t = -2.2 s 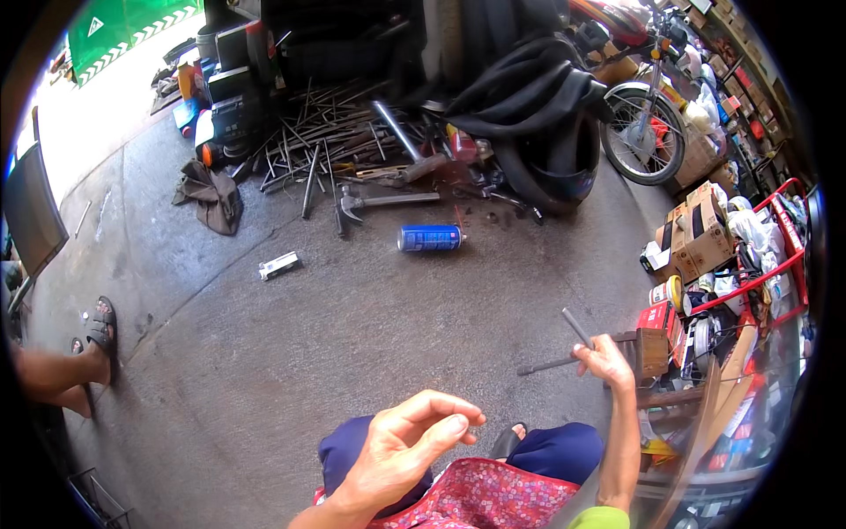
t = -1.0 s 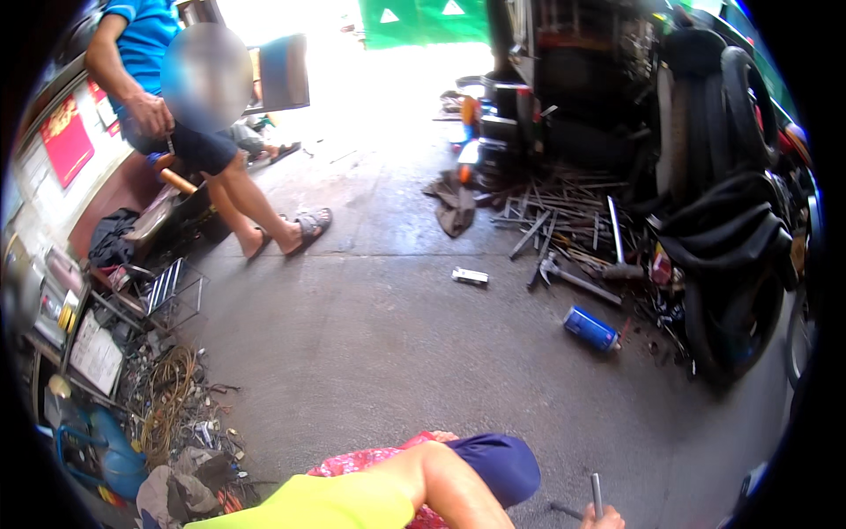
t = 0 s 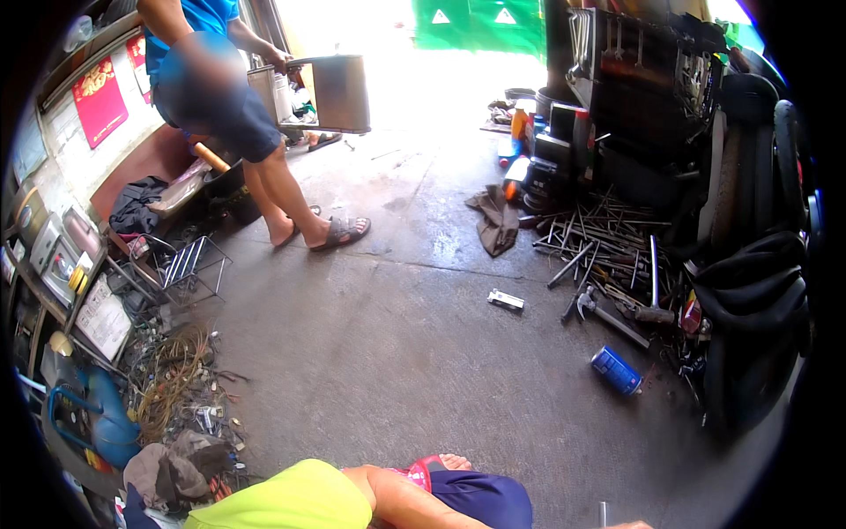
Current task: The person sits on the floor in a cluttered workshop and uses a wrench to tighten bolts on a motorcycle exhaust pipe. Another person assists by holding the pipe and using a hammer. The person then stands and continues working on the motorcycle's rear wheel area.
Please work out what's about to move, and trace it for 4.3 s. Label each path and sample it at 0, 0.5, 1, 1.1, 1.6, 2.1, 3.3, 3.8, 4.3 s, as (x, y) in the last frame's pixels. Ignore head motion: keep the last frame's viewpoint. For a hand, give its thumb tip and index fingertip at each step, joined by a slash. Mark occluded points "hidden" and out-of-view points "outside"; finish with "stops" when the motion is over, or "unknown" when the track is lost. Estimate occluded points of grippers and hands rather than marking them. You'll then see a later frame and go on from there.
T-handle socket wrench: (604, 516) (605, 517) (604, 516) (599, 510) (556, 458) hidden (515, 430) (479, 397) (492, 407)
left hand: outside outside outside outside/(623, 527) (136, 491)/(113, 346) outside/(564, 509) outside/(501, 436) (426, 451)/(455, 390) (440, 495)/(449, 470)
right hand: (595, 525)/outside (594, 522)/(604, 526) (594, 526)/(603, 526) outside/(601, 527) (562, 467)/(574, 466) (518, 441)/(529, 439) (522, 423)/(533, 423) (496, 428)/(505, 420) (501, 424)/(512, 424)

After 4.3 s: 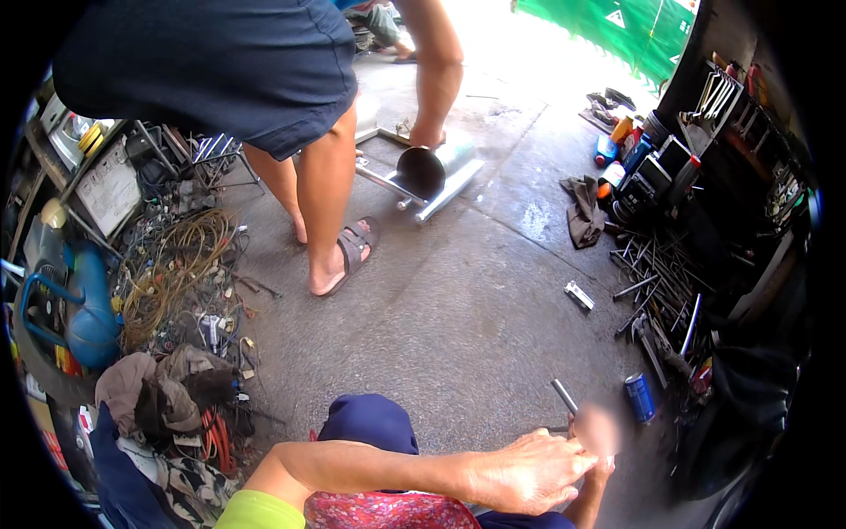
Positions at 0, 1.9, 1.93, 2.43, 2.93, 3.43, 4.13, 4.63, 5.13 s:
T-handle socket wrench: (568, 402) (563, 416) (563, 414) (541, 429) (430, 403) (442, 400) (365, 381) (289, 379) (272, 376)
left hand: (571, 492)/(576, 468) (535, 528)/(544, 509) (536, 528)/(545, 509) outside outside/(417, 510) (398, 528)/(389, 492) outside/(289, 502) outside/(290, 509) outside/(306, 502)
right hand: (574, 421)/(580, 423) (562, 420)/(573, 425) (562, 420)/(573, 425) (549, 427)/(552, 437) (438, 413)/(452, 409) (442, 414)/(464, 416) (356, 390)/(394, 426) (287, 386)/(314, 395) (280, 381)/(297, 384)

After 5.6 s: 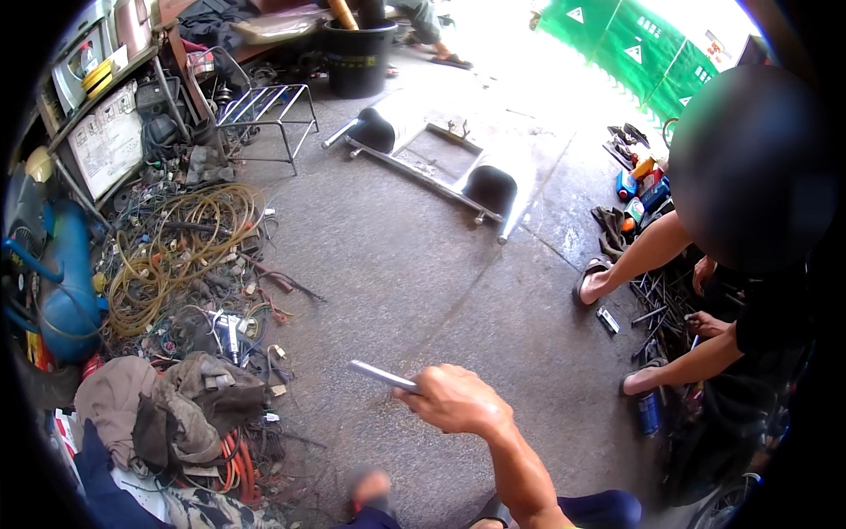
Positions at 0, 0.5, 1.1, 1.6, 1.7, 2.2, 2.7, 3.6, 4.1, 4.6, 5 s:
T-handle socket wrench: (398, 384) (416, 382) (408, 392) (407, 393) (407, 393) (408, 393) (409, 393) (404, 392) (405, 390) (506, 373) (538, 393)
left hand: outside outside outside outside outside (374, 475)/(376, 479) outside/(411, 524) outside outside (446, 351)/(437, 338) (431, 294)/(434, 268)
right hand: (400, 394)/(424, 405) (421, 417)/(415, 422) (414, 427)/(404, 447) (413, 430)/(403, 449) (414, 430)/(403, 449) (417, 429)/(403, 448) (417, 429)/(405, 449) (401, 435)/(410, 453) (410, 430)/(405, 449) (514, 394)/(521, 395) (526, 432)/(548, 411)

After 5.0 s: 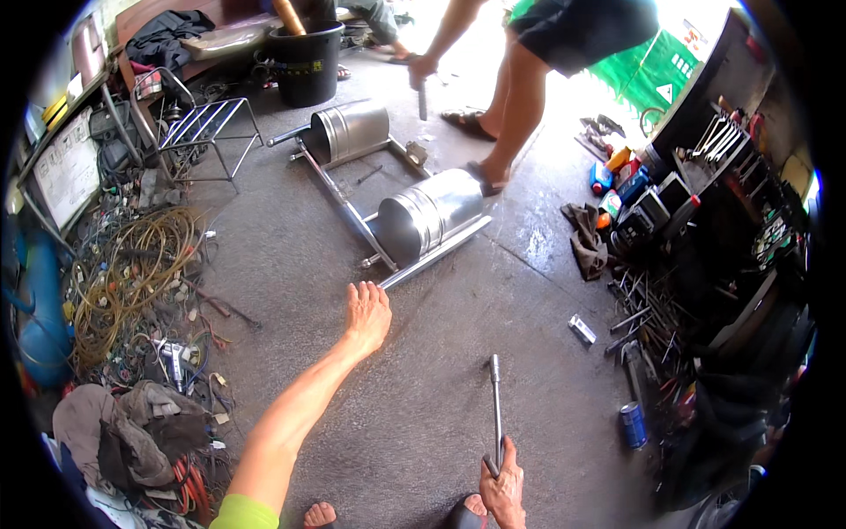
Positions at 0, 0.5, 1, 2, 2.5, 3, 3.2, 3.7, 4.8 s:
T-handle socket wrench: (497, 421) (493, 429) (491, 429) (490, 427) (493, 431) (496, 429) (501, 405) (482, 394) (475, 411)
left hand: (375, 315)/(376, 286) (388, 298)/(382, 278) (383, 297)/(379, 277) (386, 296)/(373, 288) (413, 291)/(389, 286) (412, 310)/(383, 305) (408, 308)/(382, 304) (406, 308)/(384, 301) (398, 313)/(382, 296)
right hand: (484, 464)/(510, 440) (472, 480)/(495, 458) (467, 481)/(493, 458) (462, 480)/(470, 482) (466, 486)/(482, 467) (469, 482)/(501, 458) (508, 446)/(510, 433) (495, 427)/(495, 418) (487, 450)/(487, 440)

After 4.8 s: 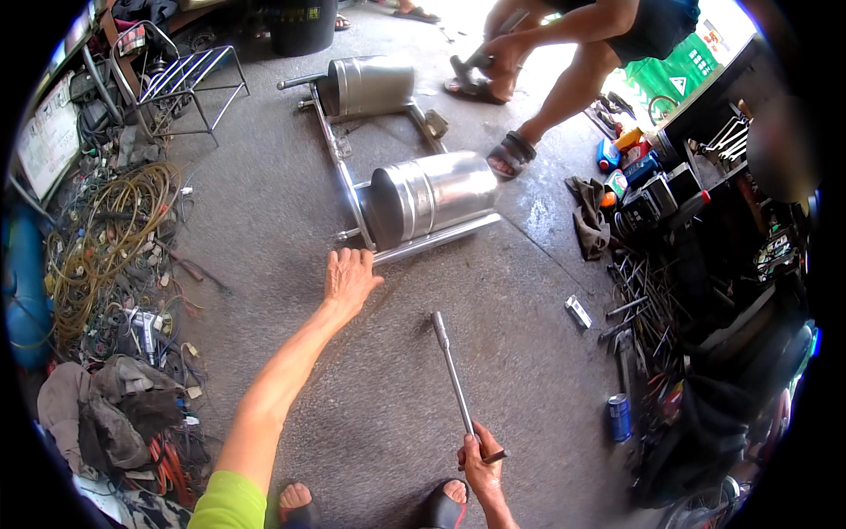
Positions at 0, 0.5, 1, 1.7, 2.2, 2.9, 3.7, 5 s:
T-handle socket wrench: (457, 393) (454, 403) (453, 403) (479, 440) (462, 421) (475, 409) (480, 409) (474, 414)
left hand: (380, 279)/(364, 260) (364, 272)/(350, 262) (361, 282)/(353, 257) (359, 473)/(350, 473) (341, 511)/(337, 471) (341, 488)/(342, 458) (354, 470)/(343, 473) (350, 477)/(342, 474)
right hand: (468, 436)/(469, 424) (463, 448)/(466, 435) (459, 452)/(464, 438) (483, 450)/(503, 457) (446, 411)/(478, 424) (479, 402)/(493, 402) (489, 401)/(499, 400) (471, 396)/(498, 411)

